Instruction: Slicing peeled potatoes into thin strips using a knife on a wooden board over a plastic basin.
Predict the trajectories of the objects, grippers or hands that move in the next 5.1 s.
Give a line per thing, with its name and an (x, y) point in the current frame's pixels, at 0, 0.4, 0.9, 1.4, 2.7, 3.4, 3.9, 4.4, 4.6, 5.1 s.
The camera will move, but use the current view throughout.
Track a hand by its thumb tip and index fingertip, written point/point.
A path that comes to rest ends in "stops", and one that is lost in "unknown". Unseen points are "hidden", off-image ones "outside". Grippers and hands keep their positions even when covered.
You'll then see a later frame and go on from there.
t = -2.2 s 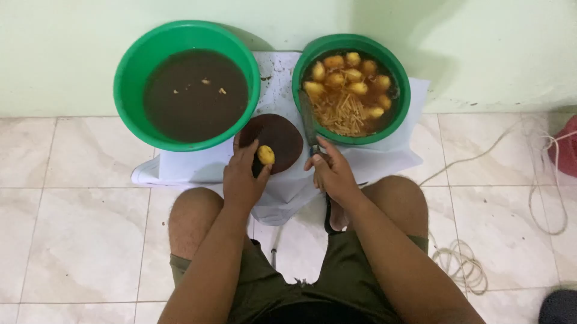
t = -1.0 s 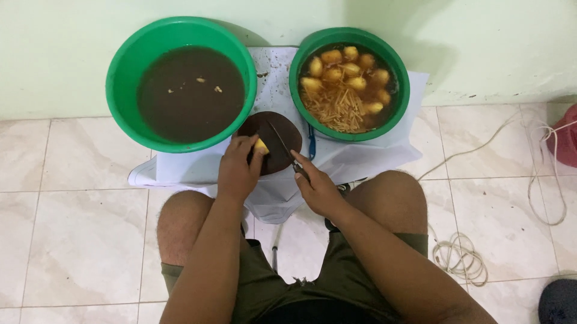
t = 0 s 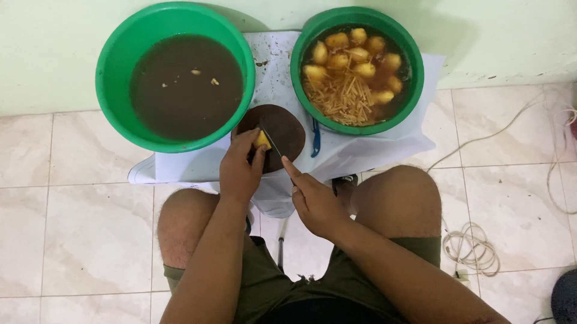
kitchen knife with dark handle: (278, 152) (279, 157) (281, 159) (302, 150) (289, 155) (288, 155) (290, 158) (284, 159) stops
peeled yellow potato: (261, 140) (263, 141) (264, 141) (287, 150) (269, 147) (268, 147) (275, 142) stops
left hand: (265, 144)/(259, 130) (264, 145)/(258, 131) (265, 145)/(259, 131) (285, 156)/(284, 141) (280, 153)/(260, 136) (270, 156)/(262, 142) (276, 156)/(263, 135) (275, 153)/(266, 138) stops
right hand: (299, 187)/(285, 160) (300, 193)/(287, 165) (303, 195)/(287, 166) (313, 183)/(303, 152) (304, 184)/(294, 155) (305, 184)/(294, 157) (304, 187)/(294, 159) (301, 195)/(290, 164) stops

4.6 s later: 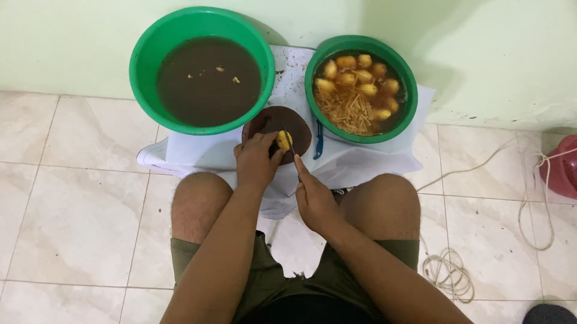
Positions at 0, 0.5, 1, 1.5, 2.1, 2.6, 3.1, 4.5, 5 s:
peeled yellow potato: (284, 140) (283, 141) (283, 141) (283, 141) (271, 144) (267, 145) (278, 138) (272, 141) (273, 140)
left hand: (281, 149)/(275, 134) (280, 148)/(276, 135) (279, 147)/(276, 135) (279, 149)/(276, 132) (271, 145)/(266, 134) (266, 147)/(261, 132) (266, 159)/(260, 152) (272, 148)/(270, 134) (272, 147)/(269, 135)

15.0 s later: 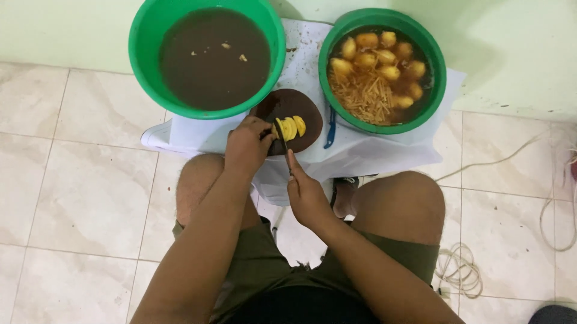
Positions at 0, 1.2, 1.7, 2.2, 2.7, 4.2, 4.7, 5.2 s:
kitchen knife with dark handle: (285, 146) (282, 147) (281, 145) (280, 147) (280, 144) (287, 149) (290, 145) (305, 172)
peeled yellow potato: (281, 130) (281, 129) (282, 130) (282, 129) (282, 129) (284, 129) (282, 125) (301, 131)
left hand: (271, 135)/(270, 127) (271, 135)/(270, 127) (271, 134)/(270, 126) (271, 134)/(271, 126) (270, 134)/(269, 126) (270, 127)/(269, 125) (273, 145)/(276, 131) (292, 133)/(304, 122)
right hand: (295, 181)/(292, 151) (293, 184)/(289, 155) (292, 179)/(288, 151) (293, 181)/(288, 154) (293, 177)/(287, 150) (303, 183)/(294, 155) (306, 173)/(299, 154) (322, 205)/(315, 183)

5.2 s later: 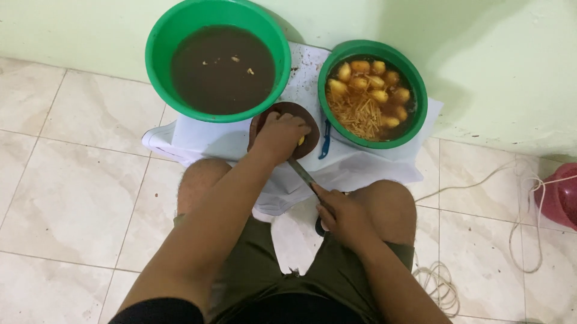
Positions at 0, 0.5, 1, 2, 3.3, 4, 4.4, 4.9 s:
kitchen knife with dark handle: (305, 175) (297, 165) (305, 154) (290, 154) (300, 168) (299, 154) (292, 155) (291, 154)
peeled yellow potato: (300, 140) (277, 130) (267, 138) (278, 140) stops
left hand: (292, 140)/(304, 131) (278, 133)/(272, 121) (274, 140)/(264, 129) (277, 147)/(275, 131) (275, 146)/(272, 128) (280, 141)/(278, 127) stops
right hand: (319, 206)/(313, 185) (308, 184)/(300, 165) (314, 166)/(307, 152) (305, 187)/(296, 163) (318, 199)/(307, 173) (313, 186)/(303, 162) (308, 189)/(300, 166) (302, 190)/(296, 166)

